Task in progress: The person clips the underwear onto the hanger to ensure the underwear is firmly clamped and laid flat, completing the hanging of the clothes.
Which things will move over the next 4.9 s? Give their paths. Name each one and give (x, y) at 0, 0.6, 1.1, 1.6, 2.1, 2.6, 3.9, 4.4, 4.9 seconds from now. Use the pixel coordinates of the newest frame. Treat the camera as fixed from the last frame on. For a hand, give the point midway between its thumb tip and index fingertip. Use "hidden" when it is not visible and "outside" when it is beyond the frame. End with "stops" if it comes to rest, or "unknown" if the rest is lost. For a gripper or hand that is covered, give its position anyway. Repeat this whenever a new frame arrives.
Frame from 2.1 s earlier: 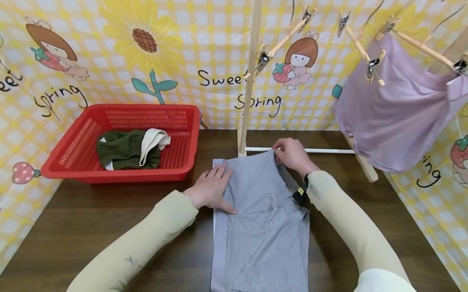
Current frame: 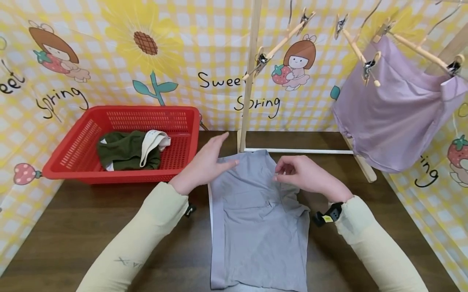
wooden clip hanger: (356, 49) (356, 49) (356, 49) (356, 49) (356, 49) (356, 49) (359, 46) (365, 46) (344, 65)
left hand: (225, 147) (235, 105) (241, 96) stops
right hand: (267, 177) (276, 158) (279, 141) (319, 106) (402, 24) (380, 16) (340, 35) (347, 34) (328, 59)

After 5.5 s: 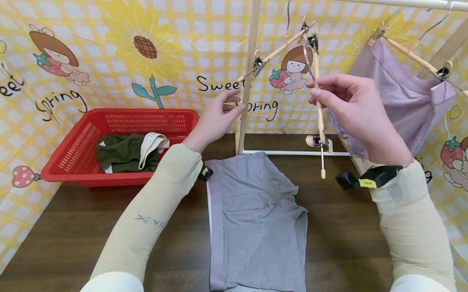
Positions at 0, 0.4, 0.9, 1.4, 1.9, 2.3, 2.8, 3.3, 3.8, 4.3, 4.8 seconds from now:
wooden clip hanger: (318, 96) (302, 113) (267, 156) (236, 194) (217, 213) (212, 218) (212, 220) (212, 220) (215, 221) stops
left hand: (235, 100) (232, 115) (218, 137) (197, 144) (195, 144) (207, 158) (215, 175) (202, 179) (204, 177) stops
right hand: (302, 90) (286, 114) (253, 154) (223, 191) (206, 214) (199, 219) (201, 218) (227, 176) (214, 164) (215, 166) (223, 168)

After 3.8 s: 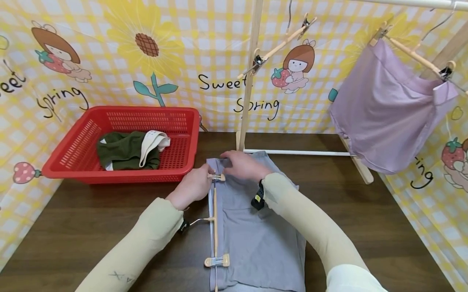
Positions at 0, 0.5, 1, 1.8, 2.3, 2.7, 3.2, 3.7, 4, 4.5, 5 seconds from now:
wooden clip hanger: (215, 219) (216, 224) (214, 223) (217, 217) (217, 215) (215, 215) (217, 226) (215, 213) (215, 211) (219, 207) (220, 207)
left hand: (205, 176) (206, 178) (206, 177) (215, 175) (214, 170) (216, 173) (214, 183) (210, 172) (213, 168) (213, 163) (215, 164)
right hand: (215, 163) (216, 164) (224, 167) (251, 167) (236, 162) (236, 165) (239, 165) (239, 165) (236, 165) stops

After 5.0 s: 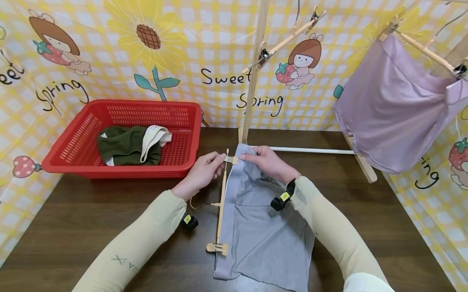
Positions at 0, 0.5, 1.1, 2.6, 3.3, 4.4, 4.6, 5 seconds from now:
gray boxer briefs: (265, 219) (264, 218) (265, 219) (261, 214) (271, 215) (272, 200) stops
wooden clip hanger: (222, 204) (222, 204) (224, 202) (223, 190) (221, 189) (223, 183) stops
left hand: (217, 161) (218, 159) (215, 174) (209, 224) (203, 222) (202, 215) stops
right hand: (239, 159) (233, 156) (236, 151) (224, 195) (232, 216) (234, 235) (239, 230) (238, 223)

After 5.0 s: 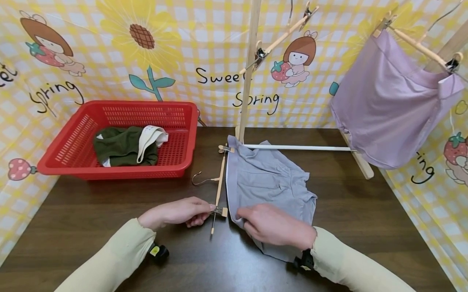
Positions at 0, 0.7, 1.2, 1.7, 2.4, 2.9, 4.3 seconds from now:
gray boxer briefs: (269, 197) (270, 196) (270, 195) (267, 196) (265, 198) (263, 212) (271, 213)
wooden clip hanger: (221, 179) (221, 179) (222, 179) (223, 179) (221, 183) (221, 184) (244, 179)
left hand: (201, 213) (203, 212) (206, 213) (207, 212) (213, 195) (215, 197) (211, 183)
right hand: (235, 221) (230, 215) (228, 216) (221, 224) (217, 221) (222, 187) (232, 179)

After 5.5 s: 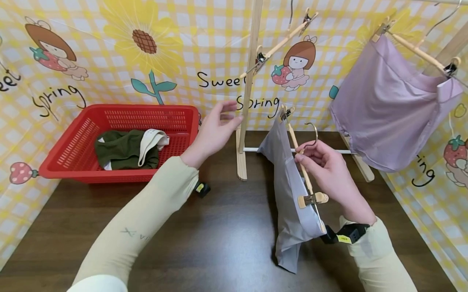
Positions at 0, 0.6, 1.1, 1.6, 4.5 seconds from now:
gray boxer briefs: (290, 192) (296, 193) (320, 164) (346, 129) (344, 103)
wooden clip hanger: (298, 152) (305, 148) (331, 119) (372, 77) (367, 50)
left hand: (233, 110) (241, 89) stops
right hand: (290, 154) (296, 147) (325, 122) (363, 80) unknown

